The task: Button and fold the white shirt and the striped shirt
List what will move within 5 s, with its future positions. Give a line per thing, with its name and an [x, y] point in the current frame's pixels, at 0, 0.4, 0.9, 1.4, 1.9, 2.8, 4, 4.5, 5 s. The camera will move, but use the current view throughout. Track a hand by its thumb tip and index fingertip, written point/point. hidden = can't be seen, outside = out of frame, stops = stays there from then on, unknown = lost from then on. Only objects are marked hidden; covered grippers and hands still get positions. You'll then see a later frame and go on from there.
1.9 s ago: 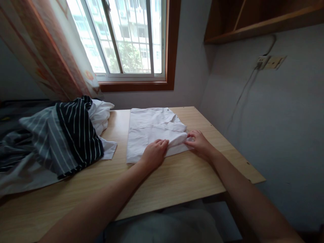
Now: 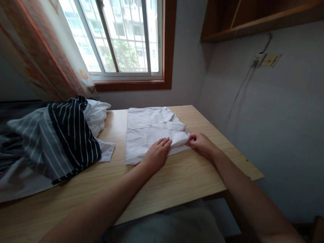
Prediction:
folded white shirt: [153, 131] [153, 130] [153, 130] [153, 130] [155, 129] [156, 129] [160, 139] [164, 136] [165, 131]
left hand: [168, 149]/[173, 142] [169, 147]/[173, 139] [169, 148]/[174, 141] [175, 159]/[178, 149] [150, 143]/[157, 139] [148, 159]/[149, 147] [182, 174]/[190, 161] [123, 138]/[121, 132] [125, 143]/[119, 143]
right hand: [188, 144]/[188, 144] [187, 138]/[186, 138] [188, 138]/[185, 136] [179, 140]/[173, 136] [173, 147]/[171, 139] [148, 146]/[149, 138] [174, 145]/[173, 139] [179, 144]/[177, 137] [183, 135]/[180, 130]

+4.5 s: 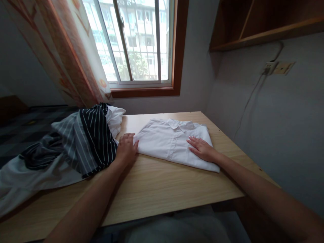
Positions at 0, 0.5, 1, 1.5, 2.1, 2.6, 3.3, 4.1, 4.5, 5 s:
folded white shirt: [174, 140] [175, 136] stops
left hand: [138, 140]/[136, 135] [139, 145]/[133, 145] [140, 145]/[135, 143] [141, 142]/[136, 141] [141, 143]/[133, 144] [138, 139]/[137, 142] [138, 141]/[136, 149] [141, 139]/[142, 133] [150, 147]/[146, 139] [151, 148]/[147, 139]
right hand: [189, 148]/[186, 141] [192, 140]/[189, 134] [177, 148]/[174, 145] [176, 152]/[173, 147] [176, 153]/[173, 147] [177, 153]/[173, 147] [179, 150]/[175, 145] [179, 151]/[175, 145] [179, 151]/[176, 145] [181, 145]/[178, 140]

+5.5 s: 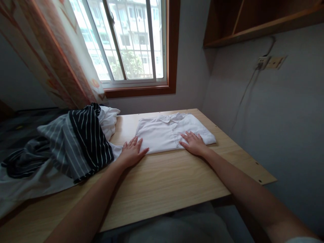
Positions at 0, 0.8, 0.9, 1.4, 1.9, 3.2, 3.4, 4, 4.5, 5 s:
left hand: [147, 148]/[141, 139] [144, 139]/[140, 135] [140, 130]/[137, 129] [140, 126]/[138, 125] [138, 126]/[138, 125] [140, 121]/[137, 123] stops
right hand: [181, 142]/[182, 135] [199, 121]/[198, 123] [198, 120]/[198, 122] [193, 118]/[195, 119] [195, 117]/[196, 118] [193, 116]/[194, 119] [193, 115]/[194, 119] [195, 115]/[196, 118] [195, 117]/[196, 119] [187, 117]/[187, 116]

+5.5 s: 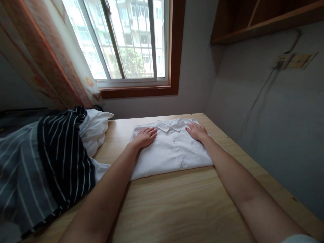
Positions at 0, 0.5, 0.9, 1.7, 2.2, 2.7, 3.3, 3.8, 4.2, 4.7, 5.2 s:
folded white shirt: [173, 145] [172, 145] [172, 145] [173, 143] [175, 144] [174, 145] [185, 133] [191, 127] stops
left hand: [156, 134]/[157, 131] [155, 133]/[152, 128] [156, 134]/[152, 128] [170, 143]/[159, 136] [162, 149]/[157, 139] [154, 159]/[153, 150] [151, 159]/[156, 153] stops
right hand: [186, 128]/[187, 124] [189, 127]/[189, 124] [183, 129]/[184, 125] [180, 138]/[184, 133] [176, 148]/[176, 141] [174, 157]/[173, 147] [187, 142]/[185, 136] [192, 135]/[190, 129] [192, 132]/[190, 127] [189, 131]/[187, 125] [180, 134]/[180, 129]

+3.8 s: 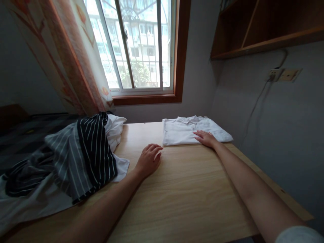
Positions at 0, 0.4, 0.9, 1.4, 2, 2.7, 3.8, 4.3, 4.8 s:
black and gray striped shirt: [78, 157] [78, 157] [78, 157] [78, 157] [78, 157] [76, 157] [110, 176] [130, 201] [144, 192]
left hand: [160, 154]/[164, 150] [160, 154]/[164, 150] [160, 154]/[165, 150] [160, 154]/[165, 151] [160, 155]/[165, 151] [103, 140]/[89, 130] [184, 192]/[188, 198] outside/[235, 240] [142, 153]/[141, 143]
right hand: [195, 138]/[194, 133] [195, 135]/[194, 131] [192, 134]/[191, 128] [185, 136]/[184, 133] [187, 137]/[186, 132] [177, 163]/[172, 153] [178, 154]/[175, 165] [179, 164]/[178, 166] [196, 143]/[193, 145]

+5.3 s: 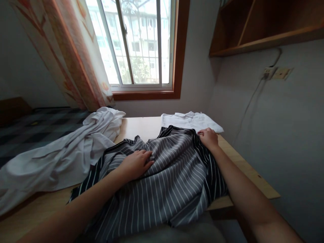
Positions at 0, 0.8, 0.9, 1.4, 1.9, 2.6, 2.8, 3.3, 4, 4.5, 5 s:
black and gray striped shirt: [157, 181] [157, 182] [157, 182] [155, 183] [153, 169] [160, 177] [160, 178] [160, 181] [155, 183] stops
left hand: [153, 159]/[152, 154] [141, 147]/[133, 139] [141, 149]/[132, 139] [131, 153]/[127, 152] [112, 104]/[108, 99] [146, 144]/[145, 137] [153, 155]/[152, 146] [147, 172]/[150, 161] [175, 134]/[166, 143] [179, 139]/[170, 144] [152, 130]/[150, 135]
right hand: [202, 134]/[198, 133] [187, 139]/[188, 137] [188, 140]/[187, 135] [189, 141]/[187, 137] [206, 124]/[207, 120] [192, 133]/[193, 136] [197, 128]/[197, 130] [185, 133]/[183, 134] [172, 162]/[160, 161] [167, 165]/[159, 164] [176, 153]/[170, 148]

